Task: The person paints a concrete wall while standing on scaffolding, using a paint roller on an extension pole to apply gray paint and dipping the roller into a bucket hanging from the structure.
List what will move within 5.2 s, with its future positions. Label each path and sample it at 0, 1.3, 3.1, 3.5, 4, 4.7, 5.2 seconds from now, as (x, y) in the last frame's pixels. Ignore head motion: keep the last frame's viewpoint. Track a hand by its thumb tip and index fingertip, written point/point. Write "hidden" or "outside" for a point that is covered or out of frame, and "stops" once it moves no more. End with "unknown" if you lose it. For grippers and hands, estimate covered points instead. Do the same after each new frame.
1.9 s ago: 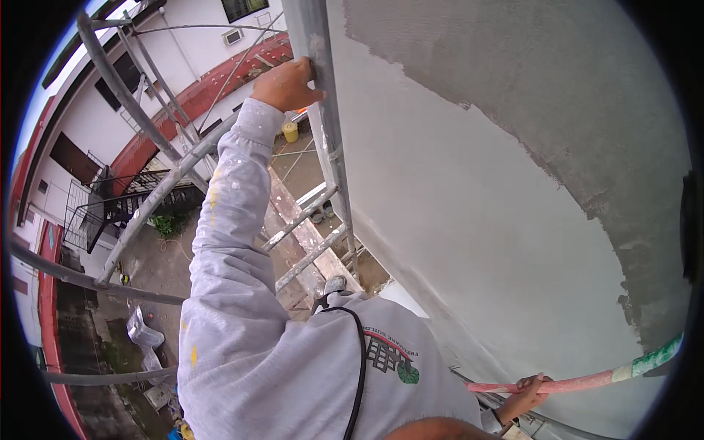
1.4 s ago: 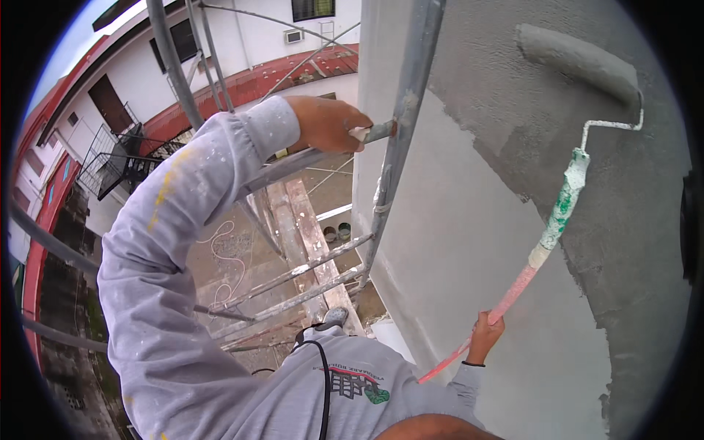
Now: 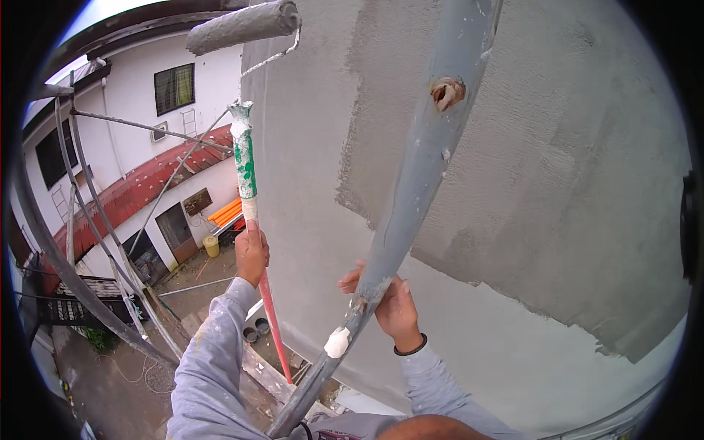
paint roller on red extension pole: (250, 205) outside (260, 212) (268, 55) outside (270, 251) (256, 368)
left hand: (248, 222)/(259, 249) outside/(261, 36) (257, 229)/(252, 260) (259, 66)/(243, 111) (287, 2)/(269, 43) (270, 259)/(267, 285) (263, 315)/(257, 335)
right hand: (406, 282)/(362, 271) (369, 282)/(348, 276) (379, 291)/(354, 273) (364, 283)/(349, 276) (360, 282)/(345, 274) (366, 288)/(347, 274) (352, 290)/(343, 268)

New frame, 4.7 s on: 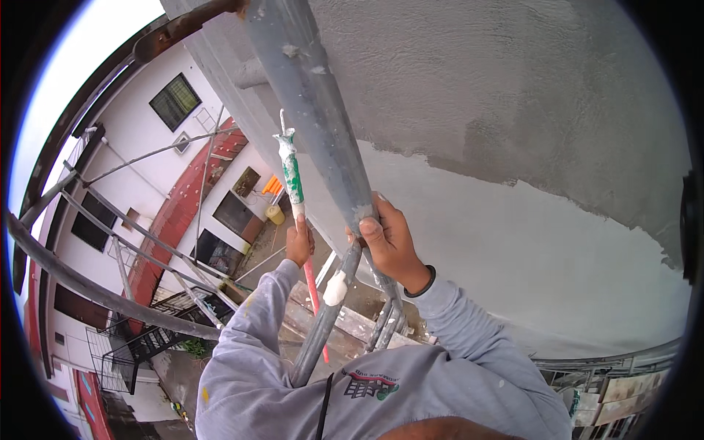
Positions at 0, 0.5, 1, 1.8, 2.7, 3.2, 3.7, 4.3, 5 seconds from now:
paint roller on red extension pole: (298, 207) (321, 321) (247, 158) (170, 38) (314, 245) (290, 256) (244, 189) (161, 60) (255, 183)
left hand: (299, 214)/(307, 239) (314, 268)/(316, 288) (246, 169)/(259, 202) outside/(170, 9) (315, 250)/(320, 273) (293, 267)/(302, 284) (245, 197)/(255, 215) (162, 68)/(176, 97) (257, 190)/(266, 211)
right hand: (362, 224)/(351, 211) (350, 229)/(342, 206) (353, 225)/(346, 202) (353, 218)/(344, 198) (378, 225)/(366, 204) (388, 222)/(368, 196) (386, 221)/(366, 197) (378, 215)/(365, 215) (381, 222)/(363, 199)

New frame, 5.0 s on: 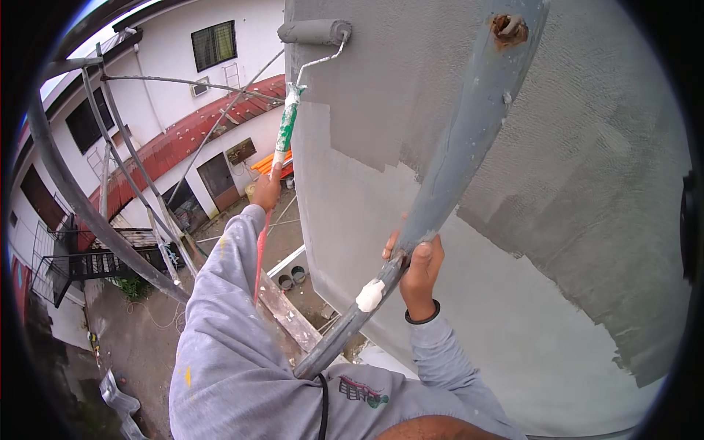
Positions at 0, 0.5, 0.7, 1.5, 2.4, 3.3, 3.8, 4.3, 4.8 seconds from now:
paint roller on red extension pole: (278, 157) (285, 244) (279, 205) outside (289, 223) (250, 117) (278, 224) (258, 153) (276, 210)
left hand: (278, 164)/(276, 188) (284, 250)/(280, 270) (277, 211)/(277, 236) outside (288, 229)/(287, 252) (256, 145)/(252, 151) (280, 245)/(278, 248) (266, 181)/(261, 183) (284, 233)/(283, 237)
right hand: (428, 249)/(404, 220) (430, 251)/(409, 220) (429, 251)/(406, 219) (420, 240)/(400, 234) (430, 248)/(407, 218) stops

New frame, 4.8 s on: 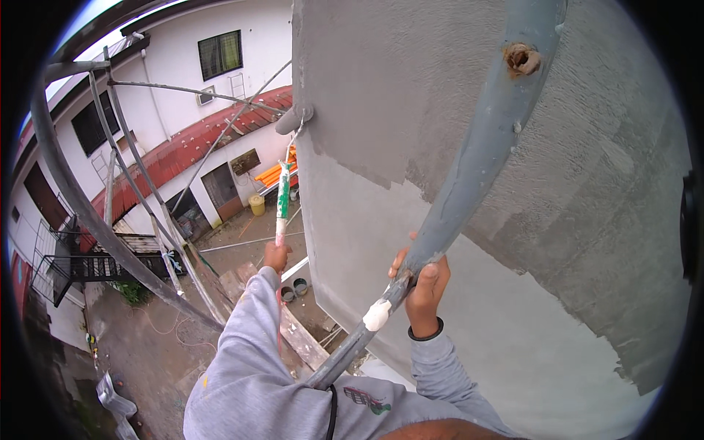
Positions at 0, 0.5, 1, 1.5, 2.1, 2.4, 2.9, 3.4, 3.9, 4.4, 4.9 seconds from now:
paint roller on red extension pole: (280, 224) (262, 159) (269, 208) (253, 87) (274, 175) (284, 122) outside (271, 96) (267, 11) (272, 147) (300, 37)
left hand: (288, 247)/(287, 251) (263, 182)/(260, 186) (269, 230)/(266, 232) (257, 118)/(256, 125) (279, 199)/(276, 202) (288, 147)/(284, 153) (277, 29)/(272, 31) (275, 127)/(271, 134) (275, 48)/(265, 49) (278, 178)/(275, 188) (297, 76)/(294, 86)
right hand: (433, 269)/(412, 238) (434, 269)/(412, 238) (437, 269)/(414, 238) (435, 267)/(413, 236) (432, 268)/(409, 239) (431, 265)/(408, 238) (430, 261)/(407, 254) (428, 262)/(407, 253) (429, 263)/(405, 249) (428, 263)/(406, 252) (432, 260)/(410, 235)

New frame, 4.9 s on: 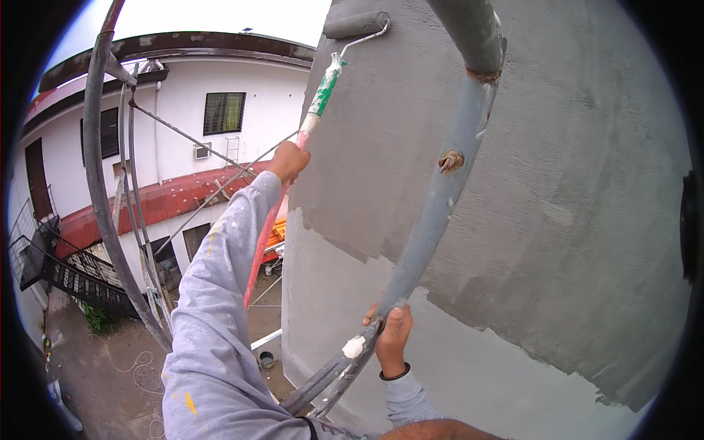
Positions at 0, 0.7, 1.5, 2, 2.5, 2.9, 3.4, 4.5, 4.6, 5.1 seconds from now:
paint roller on red extension pole: (310, 122) (316, 99) (364, 58) (348, 52) (333, 116) (346, 85) (356, 86) (306, 136) (296, 179) (285, 319)
left hand: (302, 156)/(298, 164) (309, 129)/(305, 138) (370, 96)/(367, 97) (350, 89)/(349, 92) (325, 150)/(320, 153) (338, 121)/(338, 125) (351, 119)/(348, 126) (300, 166)/(295, 175) (293, 206)/(287, 212) (284, 335)/(278, 338)

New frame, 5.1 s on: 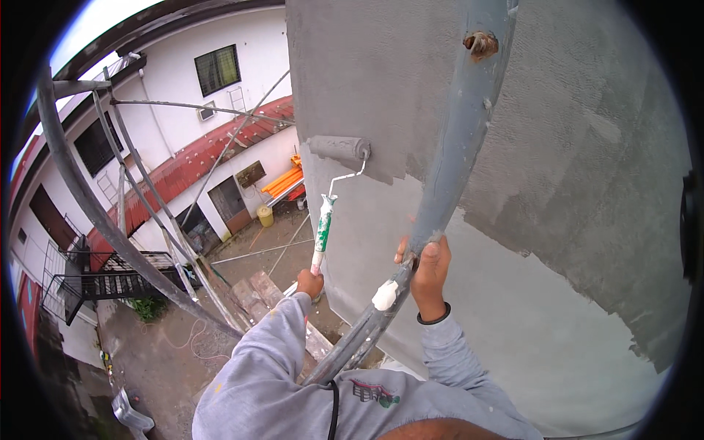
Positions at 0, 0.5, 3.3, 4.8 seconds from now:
paint roller on red extension pole: (318, 257) (307, 149) outside hidden
left hand: (319, 275)/(315, 279) (313, 171)/(310, 179) (450, 127)/(453, 130) unknown
right hand: (435, 242)/(411, 235) (429, 243)/(410, 238) outside unknown

